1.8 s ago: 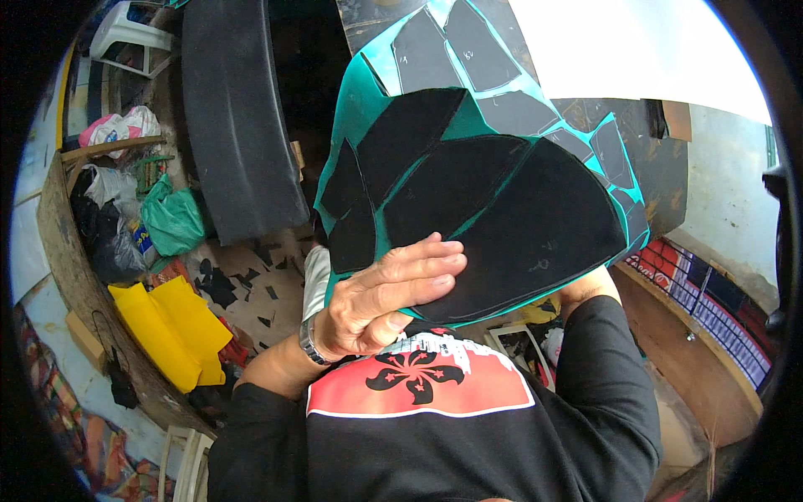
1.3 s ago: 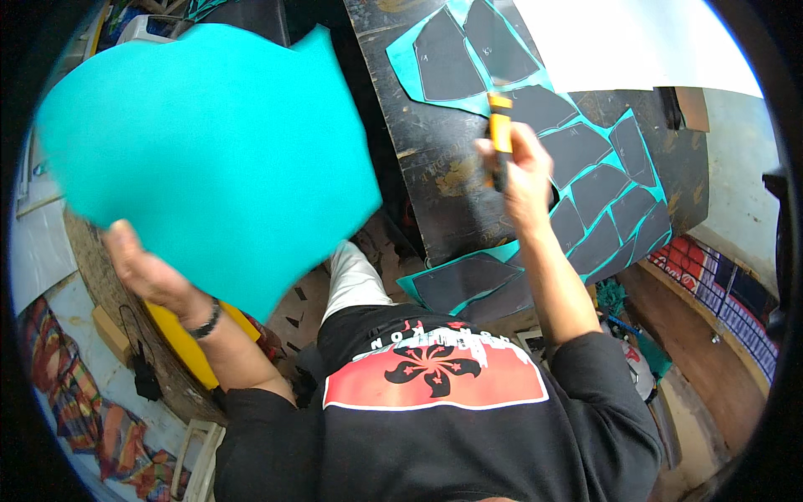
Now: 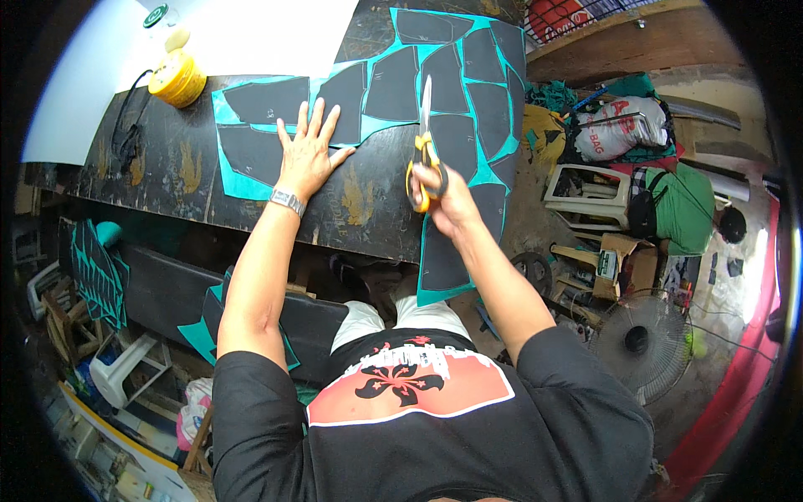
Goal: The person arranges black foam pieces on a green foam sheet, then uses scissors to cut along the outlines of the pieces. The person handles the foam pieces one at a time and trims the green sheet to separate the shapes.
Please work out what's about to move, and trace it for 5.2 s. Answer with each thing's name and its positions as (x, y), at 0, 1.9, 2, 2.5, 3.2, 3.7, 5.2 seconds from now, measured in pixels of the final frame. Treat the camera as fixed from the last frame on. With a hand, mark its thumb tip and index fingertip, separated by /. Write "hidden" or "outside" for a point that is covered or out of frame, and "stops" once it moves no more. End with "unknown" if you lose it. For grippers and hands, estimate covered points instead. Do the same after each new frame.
yellow and black scissors: (425, 144) (408, 225) (410, 218) (409, 208) (409, 169) (410, 140) (447, 121)
large green foam sheet with black pieces: (464, 113) (464, 113) (464, 113) (442, 168) (448, 163) (452, 162) (461, 162)
narrow green foam section with four black pieces: (282, 119) (282, 119) (282, 119) (284, 171) (285, 180) (285, 183) (301, 200)
left hand: (346, 147)/(338, 107) (357, 179)/(367, 155) (354, 179)/(366, 157) (349, 184)/(362, 162) (350, 187)/(361, 166) (347, 185)/(358, 165) (407, 148)/(396, 112)
right hand: (415, 170)/(415, 172) (423, 231)/(399, 256) (424, 223)/(403, 246) (412, 213)/(409, 233) (409, 167)/(401, 188) (419, 134)/(411, 161) (466, 116)/(471, 136)

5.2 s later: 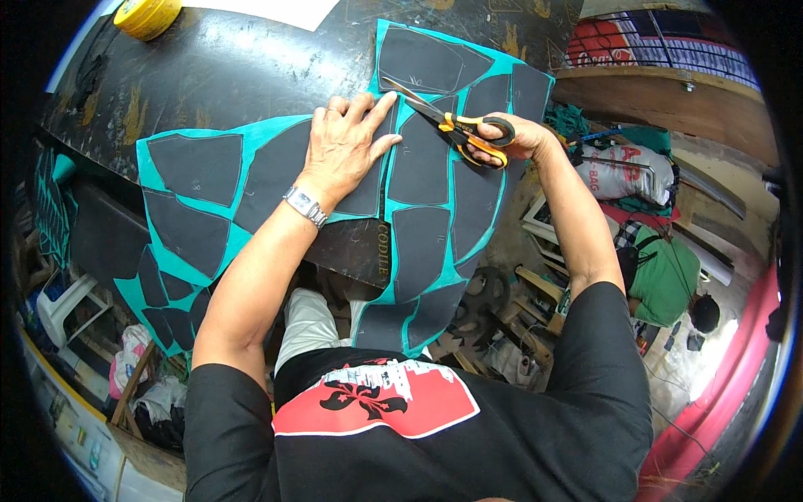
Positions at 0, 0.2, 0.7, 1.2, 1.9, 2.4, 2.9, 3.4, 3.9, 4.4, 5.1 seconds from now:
yellow and black scissors: (452, 123) (453, 119) (456, 103) (457, 106) (436, 103) (442, 97) (451, 92) (453, 103) (431, 104) (532, 125) (451, 180)
large green foam sheet with black pieces: (449, 176) (449, 176) (449, 176) (449, 176) (449, 176) (449, 176) (449, 176) (449, 176) (450, 198) (401, 167) (370, 153)
narrow green foam section with four black pieces: (248, 178) (248, 178) (248, 178) (248, 178) (244, 186) (228, 142) (163, 274) (177, 281) (164, 278) stops
left hand: (393, 143)/(392, 96) (401, 202)/(391, 137) (391, 226)/(385, 151) unknown
right hand: (477, 125)/(474, 148) (480, 125)/(451, 127) (488, 103)/(467, 113) (482, 116)/(483, 120) (459, 122)/(472, 113) (458, 129)/(480, 117) (462, 123)/(482, 118) (454, 123)/(469, 112) (433, 135)/(458, 122) (512, 144)/(518, 146) (424, 195)/(439, 198)

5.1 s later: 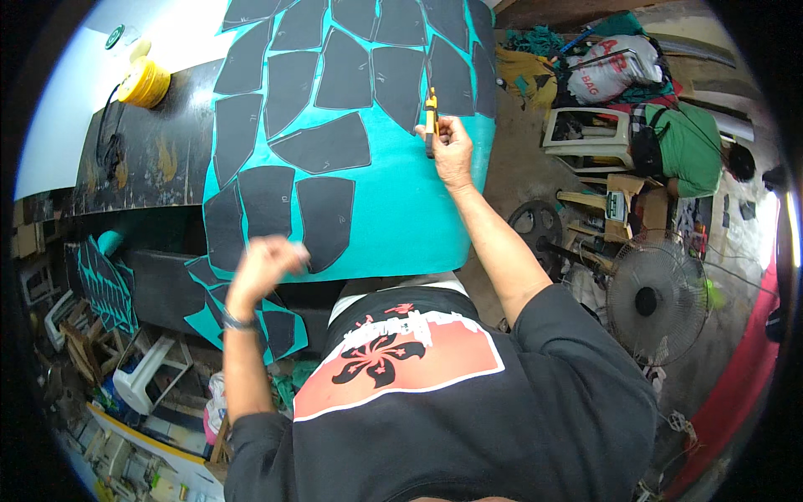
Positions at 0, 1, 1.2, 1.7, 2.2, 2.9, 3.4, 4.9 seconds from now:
yellow and black scissors: (432, 107) (405, 309) (394, 307) (372, 304) (371, 286) (375, 259) (380, 237) (392, 199)
large green foam sheet with black pieces: (358, 113) (343, 164) (351, 177) (344, 199) (344, 199) (347, 180) (345, 181) (347, 149)
left hand: (300, 252)/(298, 259) (325, 260)/(321, 259) (331, 260)/(328, 258) (349, 304)/(339, 288) (337, 266)/(354, 241) (326, 278)/(339, 254) (321, 283)/(332, 261) (304, 289)/(316, 269)
right hand: (415, 127)/(430, 126) (420, 326)/(425, 320) (402, 324)/(408, 329) (377, 315)/(369, 325) (376, 292)/(364, 306) (381, 258)/(369, 268) (376, 239)/(369, 250) (406, 197)/(394, 214)

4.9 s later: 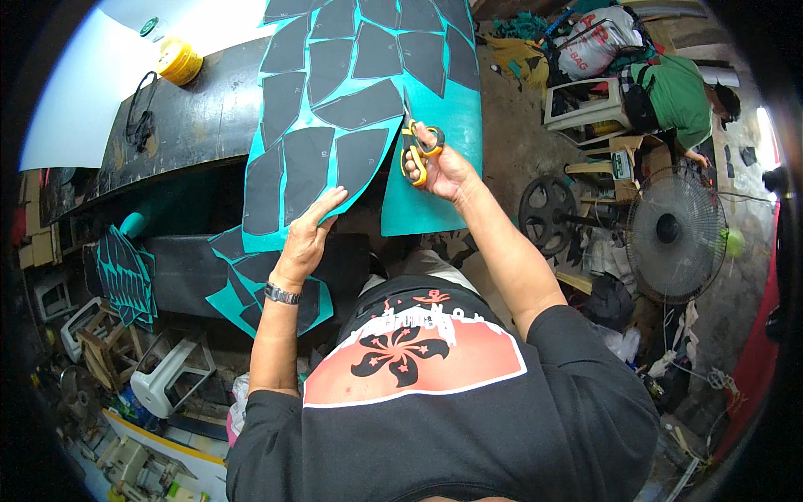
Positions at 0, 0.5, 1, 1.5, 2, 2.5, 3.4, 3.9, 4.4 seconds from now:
yellow and black scissors: (410, 129) (411, 134) (409, 136) (410, 133) (435, 113) (442, 89) (414, 74) (391, 79) (386, 75)
large green foam sheet with black pieces: (366, 98) (360, 96) (360, 96) (360, 96) (360, 96) (360, 96) (356, 93) (346, 98) (333, 92)
left hand: (332, 217)/(345, 192) (353, 232)/(353, 203) (392, 154)/(369, 117) (398, 150)/(375, 115) (398, 137)/(384, 115) (391, 127)/(394, 122) (396, 129)/(394, 121) (420, 148)/(382, 107) (376, 143)/(366, 119)
right hand: (422, 123)/(413, 146) (418, 135)/(416, 148) (415, 137)/(413, 155) (418, 132)/(416, 152) (454, 105)/(451, 127) (462, 72)/(458, 97) (431, 62)/(444, 72) (404, 70)/(422, 76) (392, 70)/(405, 82)

